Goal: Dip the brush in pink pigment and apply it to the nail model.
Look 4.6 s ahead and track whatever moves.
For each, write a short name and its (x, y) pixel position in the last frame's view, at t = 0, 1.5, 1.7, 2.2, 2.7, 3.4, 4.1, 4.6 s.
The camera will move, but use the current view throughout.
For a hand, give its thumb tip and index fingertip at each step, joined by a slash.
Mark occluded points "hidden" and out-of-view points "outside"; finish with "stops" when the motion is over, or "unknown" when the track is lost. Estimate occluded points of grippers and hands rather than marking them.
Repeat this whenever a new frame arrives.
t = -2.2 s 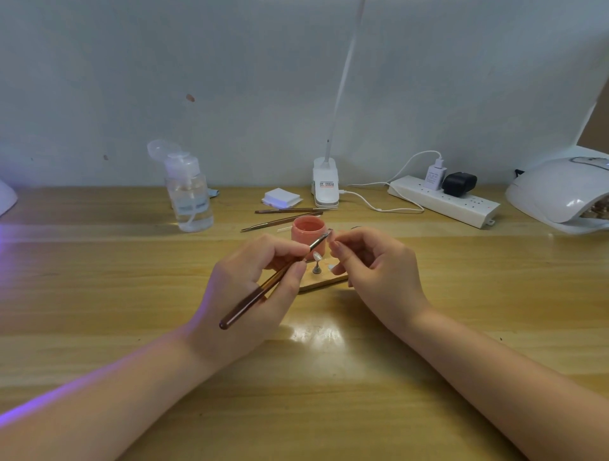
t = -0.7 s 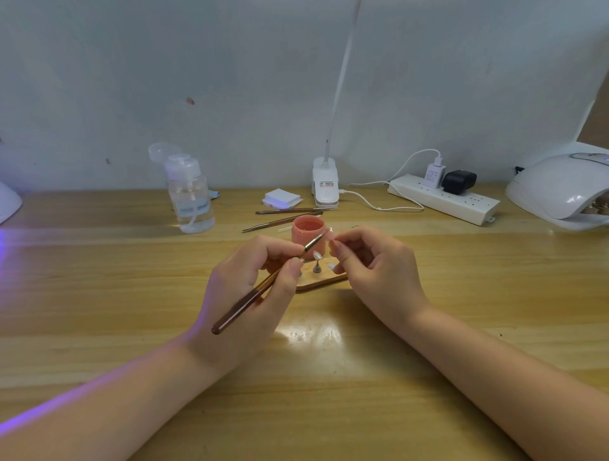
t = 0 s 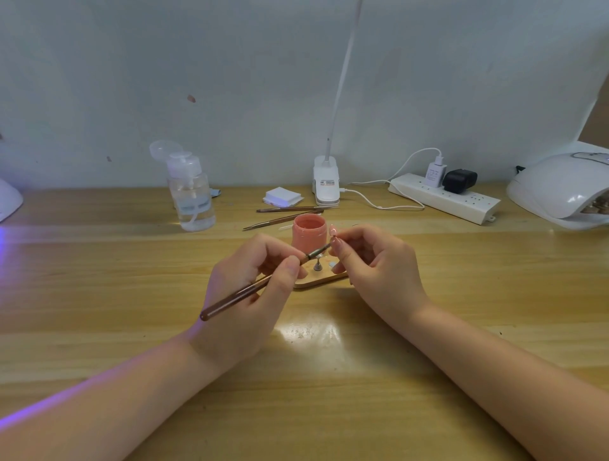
brown-handled nail brush: (266, 281) (269, 267) (271, 268) (269, 266) (260, 274) (250, 252) stops
nail tip on metal holder: (334, 237) (333, 234) (333, 234) (333, 234) (338, 231) (334, 233) (332, 257) (334, 250)
left hand: (294, 256)/(304, 255) (296, 246)/(302, 237) (299, 248)/(306, 238) (297, 244)/(303, 239) (284, 249)/(296, 255) (274, 228)/(279, 235) (273, 231)/(282, 232) (272, 232)/(280, 229)
right hand: (335, 244)/(332, 239) (332, 241)/(330, 235) (333, 240)/(330, 235) (332, 240)/(330, 236) (337, 239)/(335, 233) (333, 242)/(331, 239) (332, 253)/(335, 261) (318, 260)/(325, 264)

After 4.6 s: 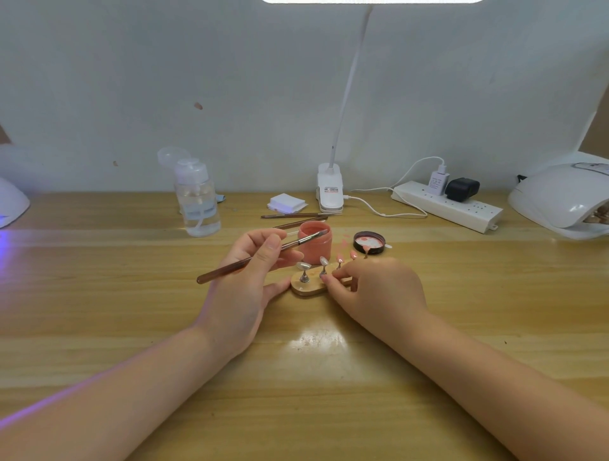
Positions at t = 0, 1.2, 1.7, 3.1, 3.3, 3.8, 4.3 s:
brown-handled nail brush: (261, 257) (303, 193) (267, 194) (278, 285) (280, 289) (274, 294) (272, 286)
nail tip on metal holder: (324, 267) (331, 267) (332, 263) (336, 251) (338, 252) stops
left hand: (280, 240)/(287, 237) (312, 196)/(306, 208) (281, 195)/(280, 200) (297, 265)/(311, 254) (300, 271)/(315, 267) (298, 273)/(313, 273) (291, 263)/(308, 266)
right hand: (323, 267)/(330, 271) (331, 272)/(329, 270) (329, 268)/(329, 270) (336, 259)/(335, 257) stops

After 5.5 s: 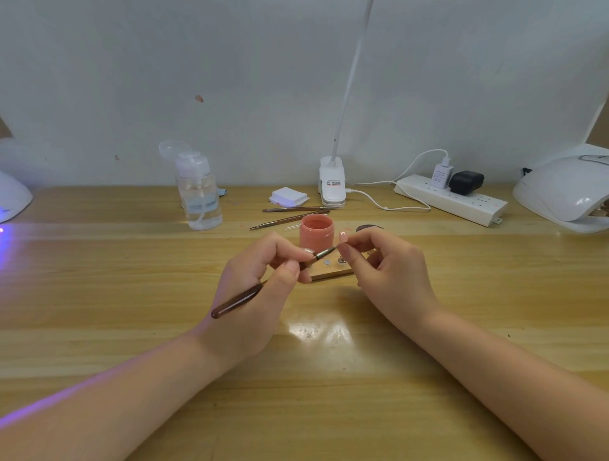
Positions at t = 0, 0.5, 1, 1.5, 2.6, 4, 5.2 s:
brown-handled nail brush: (273, 281) (275, 248) (296, 181) (272, 185) (278, 275) (273, 271) (268, 287)
left hand: (294, 259)/(314, 258) (300, 232)/(307, 237) (300, 183)/(294, 198) (281, 186)/(285, 193) (301, 263)/(310, 251) (295, 258)/(306, 248) (296, 270)/(305, 267)

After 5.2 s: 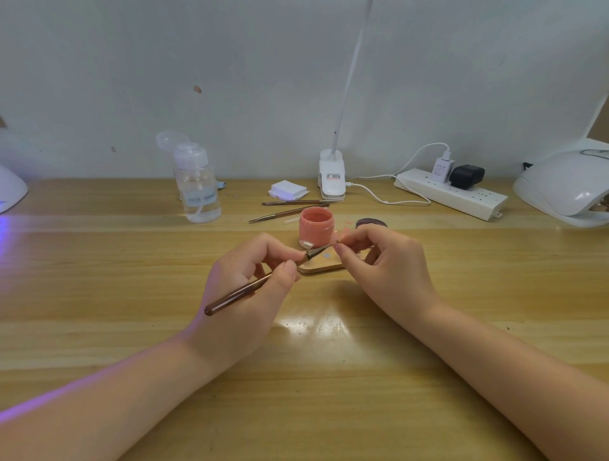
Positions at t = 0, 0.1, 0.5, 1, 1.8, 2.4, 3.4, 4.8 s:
brown-handled nail brush: (268, 278) (271, 270) (268, 268) (268, 263) (275, 269) (262, 245) (268, 249) (264, 259)
nail tip on metal holder: (340, 238) (339, 238) (338, 237) (337, 237) (338, 236) (345, 208) (339, 216) (339, 218)
left hand: (297, 262)/(306, 259) (297, 256)/(306, 250) (294, 251)/(303, 251) (290, 246)/(301, 241) (302, 254)/(310, 246) (282, 227)/(292, 214) (290, 231)/(305, 219) (285, 238)/(302, 237)
right hand: (338, 247)/(339, 246) (338, 247)/(339, 246) (337, 246)/(336, 245) (335, 246)/(334, 244) (337, 244)/(339, 245) (344, 215)/(347, 217) (339, 226)/(339, 224) (338, 229)/(340, 228)

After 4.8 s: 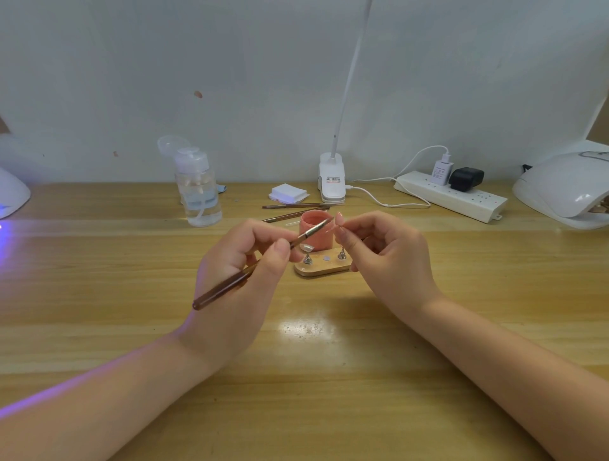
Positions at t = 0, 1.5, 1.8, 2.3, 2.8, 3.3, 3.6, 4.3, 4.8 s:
brown-handled nail brush: (264, 262) (269, 234) (271, 238) (268, 242) (270, 242) (265, 241) (254, 237) (257, 227) (274, 212)
nail tip on metal holder: (339, 221) (335, 238) (330, 251) (334, 254) hidden hidden hidden hidden hidden
nail tip on metal holder: (307, 255) (307, 255) (307, 255) (307, 255) (310, 256) (302, 254) (303, 230) (316, 252) (320, 240)
oval wooden nail display base: (336, 261) (336, 261) (326, 266) (325, 267) (307, 270) (315, 265) stops
left hand: (285, 242)/(301, 241) (283, 220)/(292, 216) (287, 226)/(296, 219) (286, 230)/(293, 222) (288, 231)/(297, 223) (279, 226)/(289, 222) (263, 224)/(274, 222) (269, 217)/(280, 215) (299, 197)/(306, 208)
right hand: (338, 232)/(340, 231) (333, 241)/(333, 244) (331, 252)/(333, 260) (331, 251)/(336, 257) (309, 255)/(311, 261) (309, 253)/(315, 264) (319, 241)/(319, 246) (322, 265)/(324, 262) (325, 255)/(326, 255)

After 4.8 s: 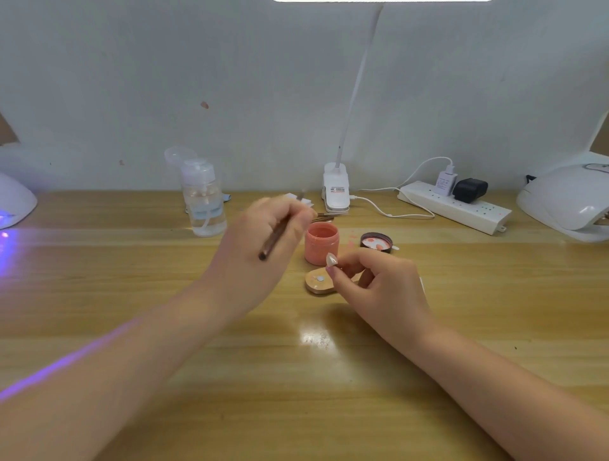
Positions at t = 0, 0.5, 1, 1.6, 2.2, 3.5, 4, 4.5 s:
brown-handled nail brush: (282, 227) (291, 260) (276, 217) (312, 192) (286, 188) (300, 170) (310, 196) (286, 183)
nail tip on metal holder: (331, 262) (325, 261) (330, 271) (323, 278) (322, 273) stops
left hand: (306, 213)/(313, 223) (328, 268)/(327, 251) (285, 214)/(303, 210) (314, 203)/(317, 217) (296, 193)/(295, 200) (300, 171)/(313, 190) (314, 201)/(314, 206) (288, 176)/(287, 185)
right hand: (331, 269)/(332, 269) (331, 267)/(328, 268) (325, 276)/(330, 279) (323, 285)/(324, 282) (322, 282)/(321, 279) stops

